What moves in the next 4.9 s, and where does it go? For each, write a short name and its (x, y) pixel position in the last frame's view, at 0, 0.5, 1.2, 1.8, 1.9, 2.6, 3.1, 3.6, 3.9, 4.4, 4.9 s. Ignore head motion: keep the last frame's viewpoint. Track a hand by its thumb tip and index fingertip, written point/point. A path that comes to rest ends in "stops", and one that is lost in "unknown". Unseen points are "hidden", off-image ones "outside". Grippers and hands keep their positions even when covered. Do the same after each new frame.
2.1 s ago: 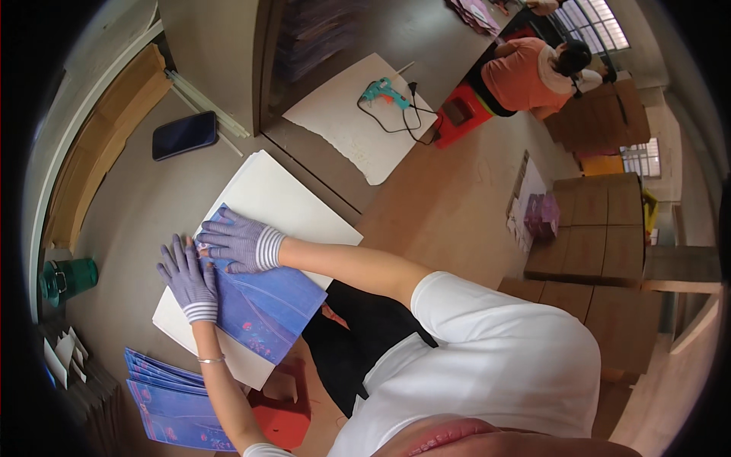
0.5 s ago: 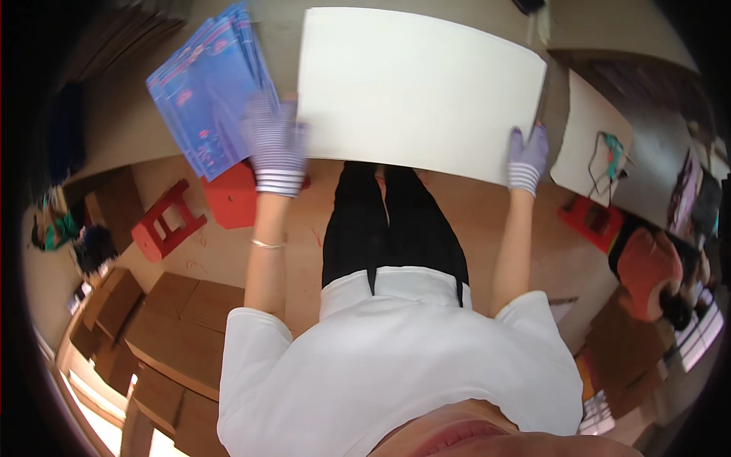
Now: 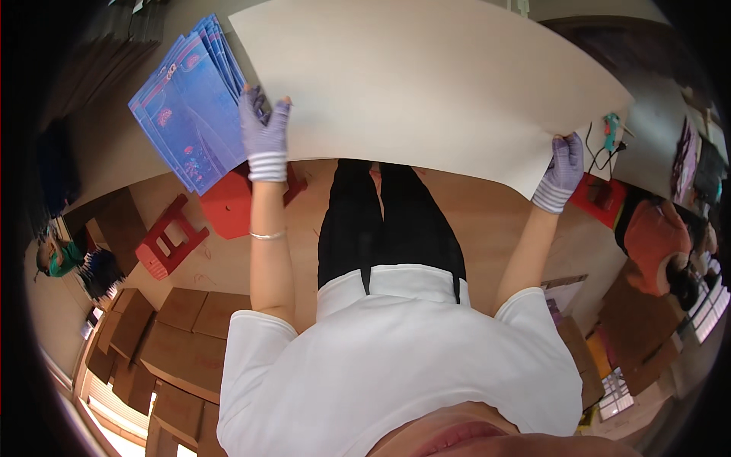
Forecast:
denim-print paper sheet with white back: (417, 86) (393, 86) (398, 84) (396, 84) (396, 83) (393, 82) (384, 83) (185, 114) stops
denim-print paper sheet with white back: hidden (302, 95) (302, 95) (302, 95) (302, 95) (302, 95) (302, 95) (395, 81) (398, 80) (403, 82) (404, 84)
left hand: (289, 100)/(264, 88) (322, 94)/(315, 77) (384, 100)/(385, 69) (383, 101)/(385, 69) (383, 102)/(385, 68) (389, 203)/(394, 164) (344, 125)/(340, 129) (173, 158)/(157, 160) (351, 146)/(346, 114) (270, 93)/(264, 90) (384, 96)/(385, 65)
right hand: (552, 138)/(556, 128) (488, 106)/(497, 89) (420, 88)/(441, 54) (414, 90)/(431, 54) (414, 90)/(430, 55) (403, 184)/(402, 151) (444, 131)/(450, 102) (506, 108)/(534, 95) (507, 112)/(530, 99) (540, 115)/(544, 108) (437, 87)/(455, 52)

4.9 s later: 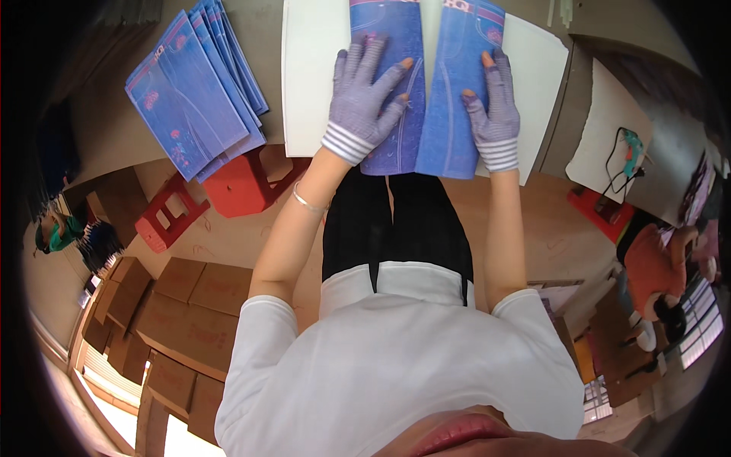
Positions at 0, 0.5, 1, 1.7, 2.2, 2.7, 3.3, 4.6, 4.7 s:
denim-print paper sheet with white back: (426, 86) (424, 85) (422, 86) (425, 89) (424, 84) (289, 99) (191, 98) stops
denim-print paper sheet with white back: (311, 74) (311, 74) (311, 74) (311, 74) (311, 74) (311, 74) (421, 84) (428, 86) (427, 86)
right hand: (462, 92)/(486, 55) (448, 87)/(469, 52) (447, 87)/(466, 51) (453, 27)/outside (464, 183)/(464, 162) (500, 146)/(514, 121) (529, 126)/(553, 116) (445, 98)/(467, 59) (444, 99)/(465, 60)

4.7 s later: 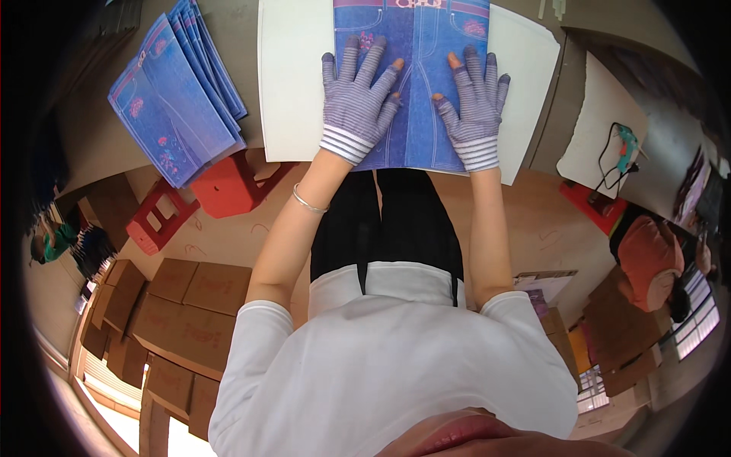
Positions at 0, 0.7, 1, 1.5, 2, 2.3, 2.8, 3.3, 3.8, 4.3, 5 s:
denim-print paper sheet with white back: (410, 82) (409, 83) (409, 84) (407, 80) (409, 84) (409, 86) (408, 86) (412, 87) (208, 93) (165, 109) (165, 109)
denim-print paper sheet with white back: (292, 80) (292, 80) (292, 80) (292, 80) (292, 80) (292, 80) (292, 80) (292, 80) (292, 80) (409, 80) (410, 85)
left hand: (396, 94)/(401, 60) (395, 96)/(401, 58) (399, 84)/(402, 41) (388, 209)/(403, 173) (404, 99)/(427, 69) (404, 99)/(425, 72) (400, 94)/(426, 71) (357, 85)/(357, 53) (201, 154)/(197, 151) (332, 124)/(316, 92) (270, 87)/(264, 80)
right hand: (428, 95)/(451, 53) (423, 96)/(442, 54) (421, 76)/(440, 32) (412, 198)/(408, 166) (474, 197)/(464, 187) (469, 181)/(455, 174) outside (480, 190)/(471, 182) (488, 142)/(482, 127) (526, 114)/(553, 105) (555, 109)/(559, 96)

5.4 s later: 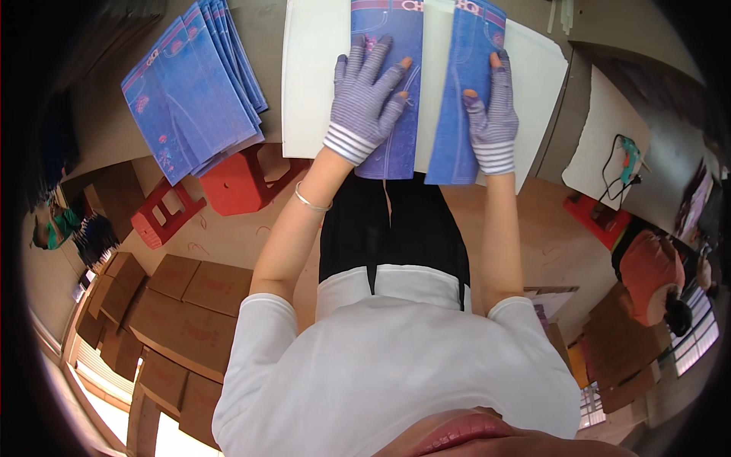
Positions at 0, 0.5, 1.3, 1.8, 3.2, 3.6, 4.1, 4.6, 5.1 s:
denim-print paper sheet with white back: (426, 89) (424, 88) (423, 86) (419, 84) (174, 101) stops
denim-print paper sheet with white back: (311, 78) (311, 78) (311, 78) (311, 78) (428, 76) (445, 71) (429, 93) (425, 87) (424, 88)
left hand: (402, 90)/(404, 58) (410, 89)/(413, 58) (411, 89)/(414, 54) (395, 182)/(410, 140) (413, 142)/(404, 112) (318, 74)/(285, 60) (350, 100)/(341, 67) (402, 101)/(414, 67) (405, 100)/(412, 66)
right hand: (463, 89)/(493, 56) (435, 87)/(465, 52) (432, 84)/(459, 47) (421, 170)/(426, 134) (541, 120)/(561, 111) (582, 153)/(589, 135) (541, 127)/(539, 99) (440, 94)/(469, 60) (438, 94)/(460, 60)

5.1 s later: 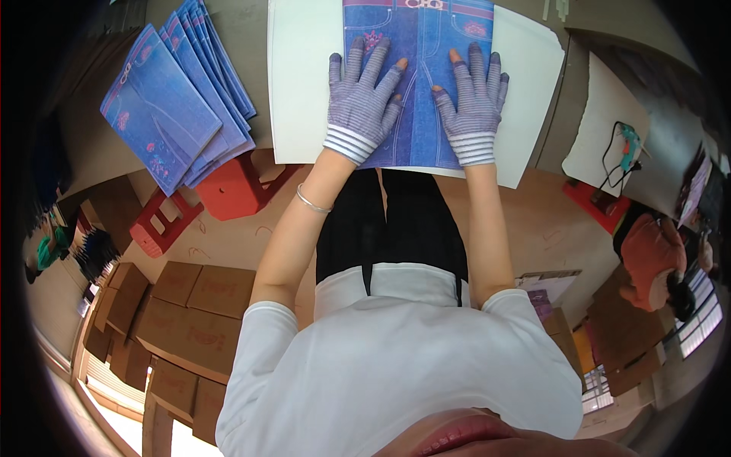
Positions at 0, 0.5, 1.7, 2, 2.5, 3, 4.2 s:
denim-print paper sheet with white back: (417, 82) (413, 82) (416, 76) (197, 103) (166, 114) stops
denim-print paper sheet with white back: (300, 80) (300, 80) (300, 80) (300, 80) (413, 77) (432, 94) (429, 87)
left hand: (398, 96)/(404, 60) (398, 98)/(403, 57) (372, 126)/(365, 115) (186, 162)/(183, 157) (341, 130)/(336, 99) (277, 90)/(246, 76) (427, 96)/(427, 61)
right hand: (432, 87)/(453, 51) (429, 88)/(450, 50) (462, 154)/(467, 125) (517, 157)/(528, 133) (528, 127)/(552, 118) (575, 158)/(584, 143) (443, 86)/(475, 48)

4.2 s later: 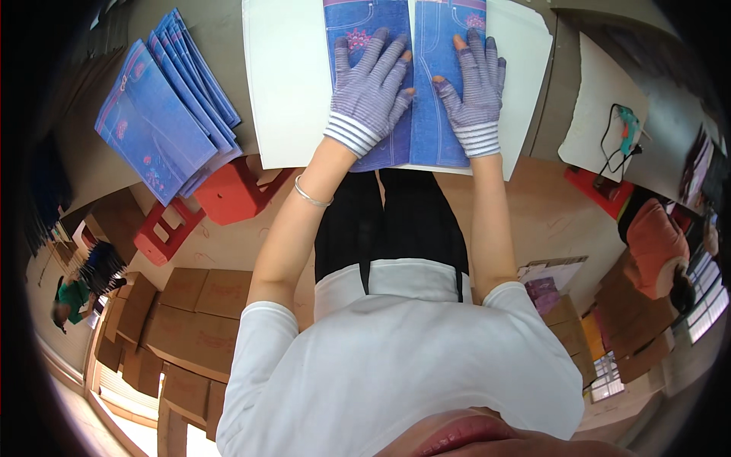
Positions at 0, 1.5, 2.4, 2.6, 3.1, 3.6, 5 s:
denim-print paper sheet with white back: (410, 80) (405, 84) (410, 66) (290, 79) (157, 127) stops
denim-print paper sheet with white back: (288, 82) (288, 82) (288, 82) (288, 82) (394, 74) (419, 85) (398, 78)
left hand: (410, 90)/(407, 53) (405, 65)/(402, 23) (367, 123)/(356, 108) (271, 144)/(262, 136) (245, 132)/(224, 110) (272, 99)/(238, 88) (377, 103)/(381, 66)
right hand: (426, 78)/(456, 36) (411, 52)/(426, 10) (480, 126)/(481, 98) (493, 137)/(492, 110) (525, 113)/(548, 104) (559, 138)/(562, 125) (416, 78)/(440, 38)

